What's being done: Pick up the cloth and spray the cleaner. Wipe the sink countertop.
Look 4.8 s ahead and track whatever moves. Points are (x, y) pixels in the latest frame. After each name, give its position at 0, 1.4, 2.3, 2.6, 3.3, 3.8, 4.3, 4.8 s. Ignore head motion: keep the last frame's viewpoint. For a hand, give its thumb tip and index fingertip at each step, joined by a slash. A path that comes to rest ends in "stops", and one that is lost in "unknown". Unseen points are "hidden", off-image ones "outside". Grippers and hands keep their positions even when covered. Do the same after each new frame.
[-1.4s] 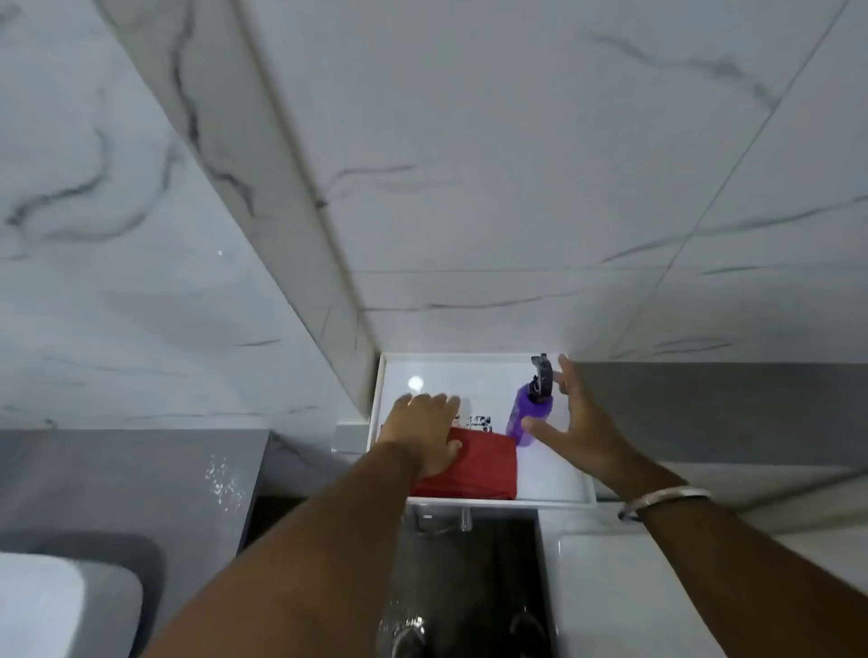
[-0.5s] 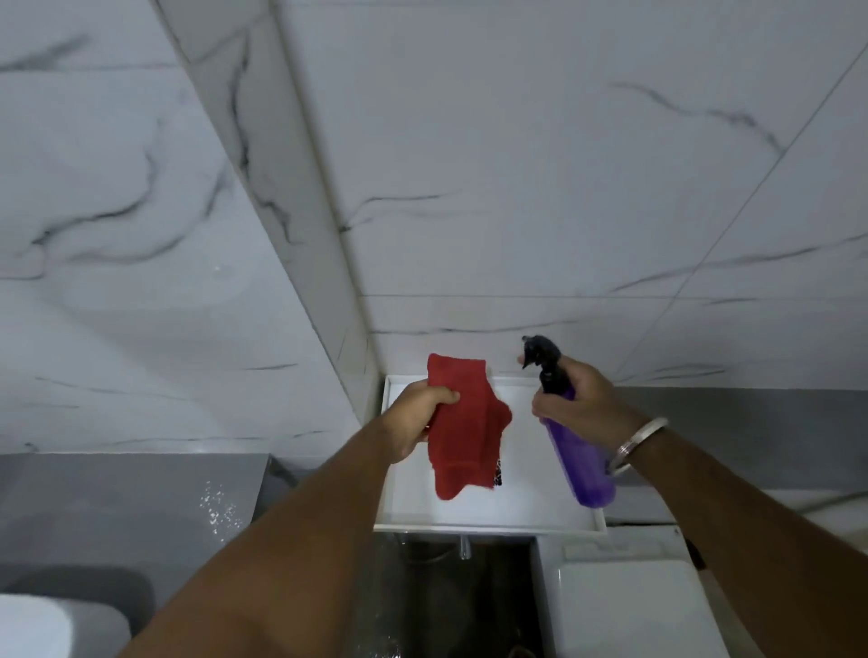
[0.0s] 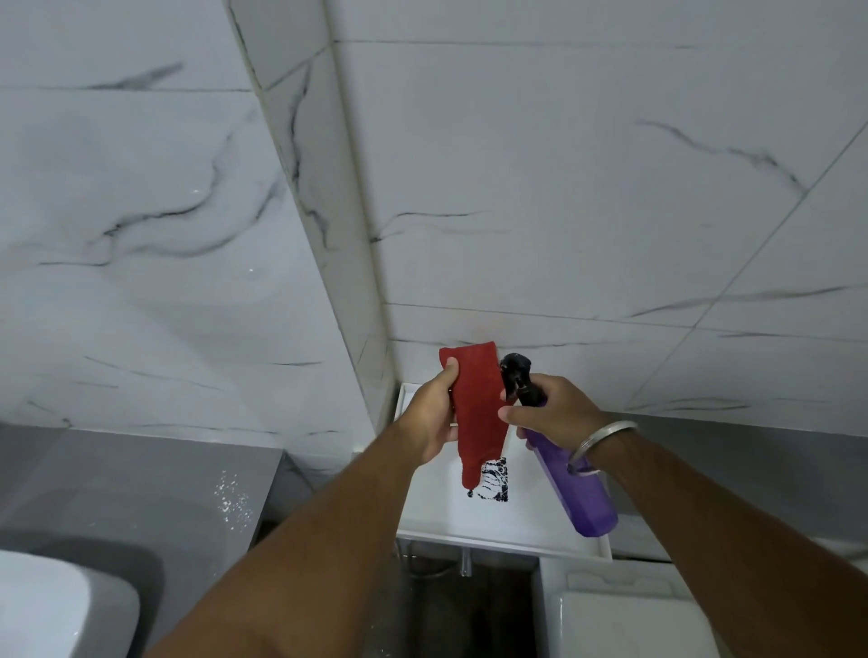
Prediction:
red cloth: (477, 407) (466, 398) (435, 392) (387, 418) (229, 481) (226, 479) (213, 485) (200, 500)
purple spray bottle: (563, 459) (552, 494) (541, 427) (529, 434) (458, 466) hidden hidden hidden
left hand: (451, 359)/(484, 382) (439, 342)/(474, 369) (430, 363)/(434, 370) (377, 390)/(382, 387) (179, 455)/(195, 435) (117, 494)/(151, 460) (74, 500)/(83, 488) (67, 497)/(77, 488)
right hand: (501, 412)/(507, 406) (488, 415)/(505, 427) (524, 408)/(528, 398) (510, 416)/(536, 402) (248, 511)/(258, 483) (261, 506)/(253, 484) (234, 499)/(218, 462) (224, 503)/(208, 472)

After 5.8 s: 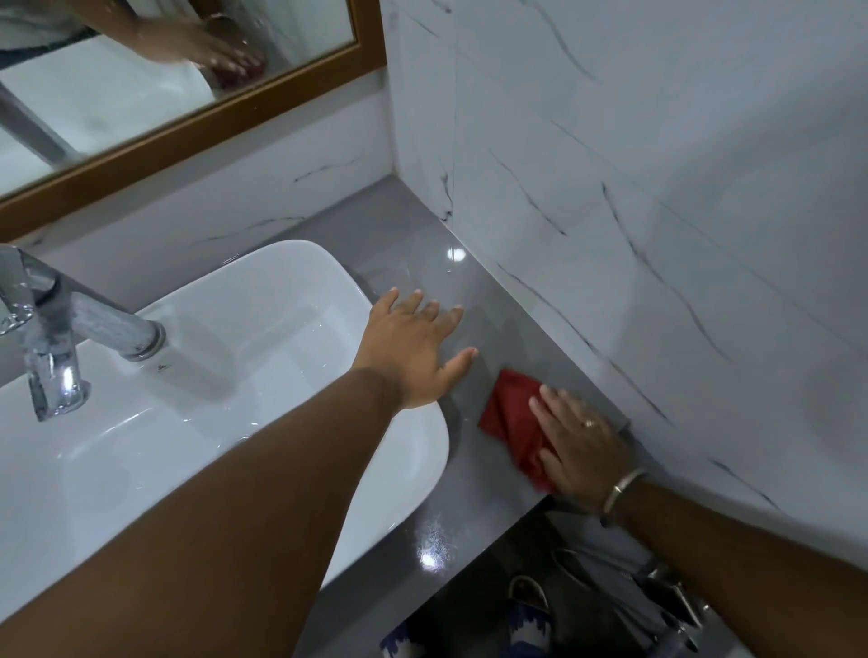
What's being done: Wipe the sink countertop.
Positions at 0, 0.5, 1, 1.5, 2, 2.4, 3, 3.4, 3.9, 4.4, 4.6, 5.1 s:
red cloth: (519, 422) (532, 432) (522, 418) (526, 420) (342, 602) (396, 568) outside (526, 461) (439, 551) (421, 542) (310, 645) (466, 504)
left hand: (469, 344)/(456, 306) (471, 386)/(439, 312) (424, 482)/(355, 402) outside/(87, 599) outside/(97, 588) outside/(90, 587) outside/(98, 589) outside/(104, 588) outside/(104, 587) outside/(105, 591) outside/(101, 589) outside/(73, 625)
right hand: (543, 452)/(539, 399) (562, 464)/(554, 411) (530, 455)/(538, 403) (545, 469)/(544, 414) (327, 645)/(350, 558) (407, 605)/(403, 533) outside (512, 462)/(531, 418) (476, 558)/(438, 511) (423, 572)/(422, 509) outside/(294, 642) (444, 532)/(465, 483)

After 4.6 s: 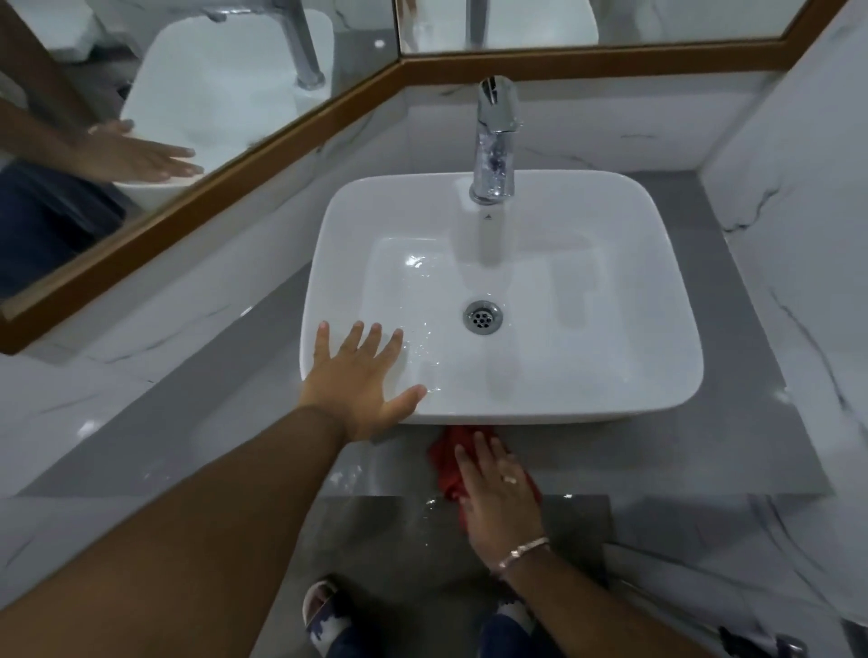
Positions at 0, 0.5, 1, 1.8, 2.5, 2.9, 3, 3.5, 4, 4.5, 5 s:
red cloth: (465, 464) (635, 454) (413, 456) (297, 448) (286, 455) (262, 462) (300, 446) (289, 438) (308, 436) (191, 444) (161, 456)
left hand: (420, 383)/(397, 329) (397, 395)/(393, 334) (227, 386)/(244, 343) (229, 382)/(250, 349) (232, 383)/(251, 348) (233, 384)/(252, 348) (232, 382)/(251, 347) (235, 385)/(254, 351) (130, 440)/(165, 393) (21, 409)/(55, 361) (18, 406)/(50, 359)
right hand: (457, 512)/(457, 454) (603, 462)/(639, 440) (388, 478)/(427, 443) (273, 493)/(284, 443) (299, 480)/(308, 427) (269, 504)/(270, 445) (299, 486)/(306, 428) (290, 465)/(297, 406) (295, 453)/(326, 406) (207, 482)/(210, 432) (166, 486)/(167, 451)

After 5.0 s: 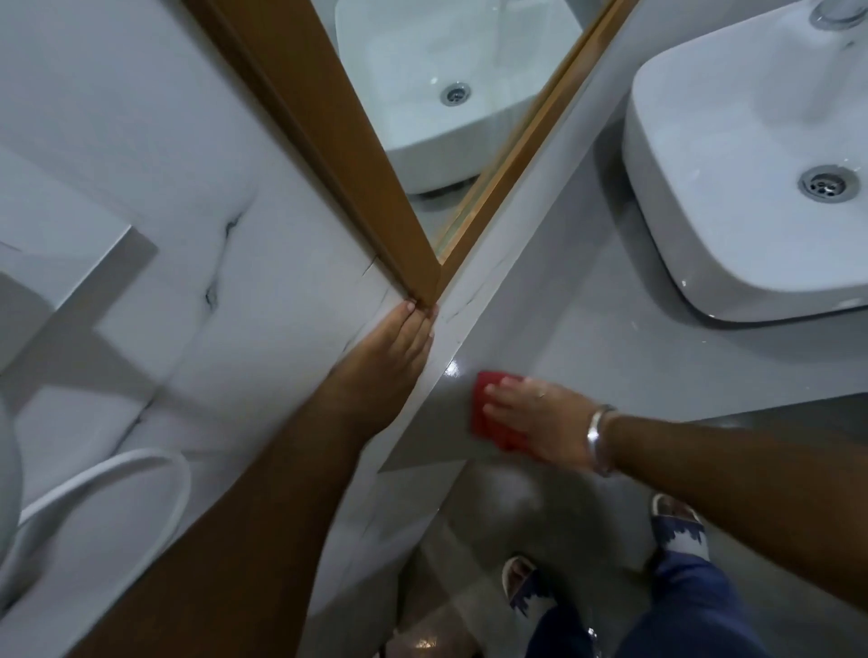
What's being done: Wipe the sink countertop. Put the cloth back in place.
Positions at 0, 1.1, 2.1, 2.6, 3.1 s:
red cloth: (502, 411) (557, 411) (614, 407) (760, 425) outside
left hand: (423, 368)/(437, 316) (431, 372)/(441, 317) (571, 394)/(552, 354) (714, 414)/(705, 398) outside
right hand: (525, 439)/(501, 407) (603, 432)/(554, 387) (632, 387)/(628, 358) (825, 442)/(834, 429) unknown

